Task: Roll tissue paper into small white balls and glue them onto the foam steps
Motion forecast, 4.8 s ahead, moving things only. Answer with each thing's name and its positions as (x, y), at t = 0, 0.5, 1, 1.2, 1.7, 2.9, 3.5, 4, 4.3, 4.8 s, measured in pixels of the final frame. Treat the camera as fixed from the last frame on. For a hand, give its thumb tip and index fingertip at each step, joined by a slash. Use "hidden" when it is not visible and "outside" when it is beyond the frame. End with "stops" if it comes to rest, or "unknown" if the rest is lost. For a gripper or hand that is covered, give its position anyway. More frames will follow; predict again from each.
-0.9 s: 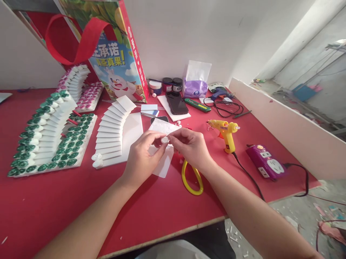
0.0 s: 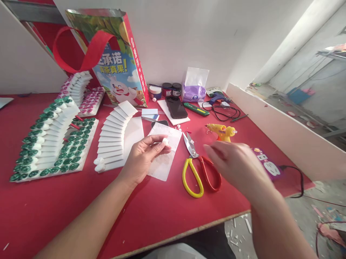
yellow hot glue gun: (223, 133) (225, 135) (226, 134) (212, 144) (207, 149) (206, 149) (206, 149) (206, 149) (206, 149) (218, 140)
right hand: (205, 149)/(218, 164) (216, 142)/(231, 149) (218, 140)/(214, 145) (205, 148)/(206, 164) (200, 154)/(207, 173) (198, 156)/(207, 174) (196, 157)/(206, 175) (196, 157)/(206, 175) (197, 157)/(206, 174) (211, 145)/(208, 154)

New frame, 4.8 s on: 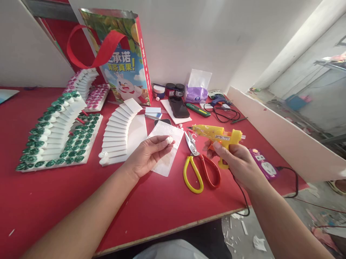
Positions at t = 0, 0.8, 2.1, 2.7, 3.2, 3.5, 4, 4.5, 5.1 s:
small white tissue ball: (170, 140) (169, 138) (170, 137) (143, 146) (113, 156) stops
left hand: (171, 142)/(169, 138) (171, 139)/(168, 138) (167, 136)/(167, 138) (89, 115)/(93, 116) (88, 146)/(98, 144) (91, 145)/(100, 143) (89, 146)/(99, 143) stops
right hand: (214, 142)/(210, 151) (220, 150)/(227, 147) (173, 139)/(171, 139) (141, 146)/(149, 147) (116, 159)/(119, 156) (116, 158)/(120, 156) (118, 158)/(111, 154) (115, 157)/(114, 156) (119, 158)/(117, 153)

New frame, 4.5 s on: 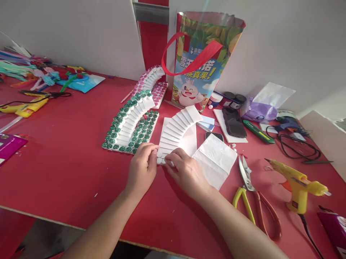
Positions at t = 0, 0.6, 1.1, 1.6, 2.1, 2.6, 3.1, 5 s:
white tissue sheet: (215, 160) (215, 160) (215, 160) (215, 160) (215, 160) (215, 160) (217, 173) hidden
left hand: (155, 150)/(160, 148) (153, 150)/(161, 148) (154, 151)/(162, 149) (151, 151)/(159, 146) (181, 156)/(183, 152) (247, 167)/(232, 176) (213, 156)/(217, 146) unknown
right hand: (168, 163)/(166, 161) (170, 165)/(169, 159) (167, 164)/(167, 163) (174, 157)/(175, 154) (241, 164)/(244, 192) (240, 179)/(243, 205) (224, 165)/(218, 165) (280, 200)/(264, 161)

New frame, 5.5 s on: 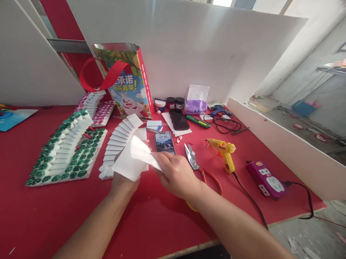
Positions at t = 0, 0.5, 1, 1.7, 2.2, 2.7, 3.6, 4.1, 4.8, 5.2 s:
white tissue sheet: (136, 158) (167, 142) (167, 134) (155, 155) (172, 178) (178, 181) (172, 174) (170, 179) (163, 174) (165, 178)
left hand: (143, 145)/(144, 142) (142, 149)/(147, 130) (163, 155)/(157, 135) (150, 145)/(152, 140) (160, 152)/(163, 146) (164, 153)/(166, 155) (159, 149)/(162, 160) (160, 148)/(165, 151) (148, 142)/(156, 141) (161, 148)/(168, 147)
right hand: (156, 166)/(148, 158) (173, 134)/(175, 152) (174, 135)/(170, 138) (193, 119)/(177, 130) (170, 154)/(175, 155) (170, 152)/(175, 149) (163, 153)/(166, 147) (163, 155)/(157, 156) (158, 155)/(165, 161) (158, 158)/(163, 165)

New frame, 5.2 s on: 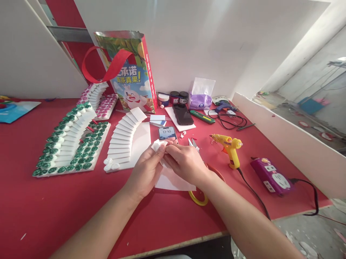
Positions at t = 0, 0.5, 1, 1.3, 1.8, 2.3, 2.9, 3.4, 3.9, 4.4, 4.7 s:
white tissue sheet: (170, 173) (159, 156) (160, 142) (156, 143) (165, 165) (162, 163) (167, 156) (171, 154) (193, 173) (198, 182) (196, 181)
left hand: (167, 143)/(174, 141) (149, 132)/(153, 140) (132, 129)/(137, 134) (126, 127)/(130, 133) (155, 138)/(159, 150) (138, 128)/(139, 140) (160, 142)/(164, 136) (167, 142)/(163, 151) (167, 144)/(161, 152) (171, 149)/(166, 154) (171, 151)/(168, 155)
right hand: (164, 152)/(168, 160) (155, 167)/(160, 137) (177, 151)/(169, 137) (182, 145)/(172, 147) (150, 174)/(151, 146) (167, 161)/(168, 156) (155, 158)/(158, 154) (171, 156)/(171, 160) (166, 156)/(175, 162) (167, 157)/(170, 164) (169, 154)/(175, 161)

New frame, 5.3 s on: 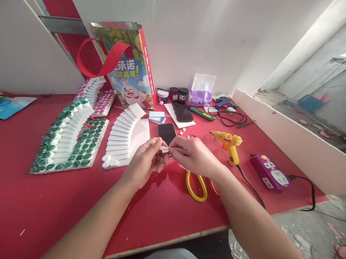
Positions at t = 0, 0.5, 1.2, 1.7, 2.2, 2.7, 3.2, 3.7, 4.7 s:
white tissue sheet: (166, 150) (192, 175) (165, 148) (189, 176) (189, 173) (189, 173) (184, 173) (182, 173) (187, 170)
left hand: (165, 137)/(165, 148) (169, 150)/(168, 149) (165, 144)/(165, 155) (165, 148)/(166, 156) (167, 150)/(174, 142) (168, 147)/(175, 149) (164, 145)/(168, 153) (164, 148)/(171, 140) (164, 146)/(169, 141)
right hand: (172, 150)/(174, 156) (172, 150)/(175, 156) (171, 147)/(168, 151) (171, 147)/(175, 155) (170, 146)/(172, 152) (166, 144)/(171, 152) (167, 144)/(172, 149) (170, 144)/(173, 151) (167, 138)/(169, 150)

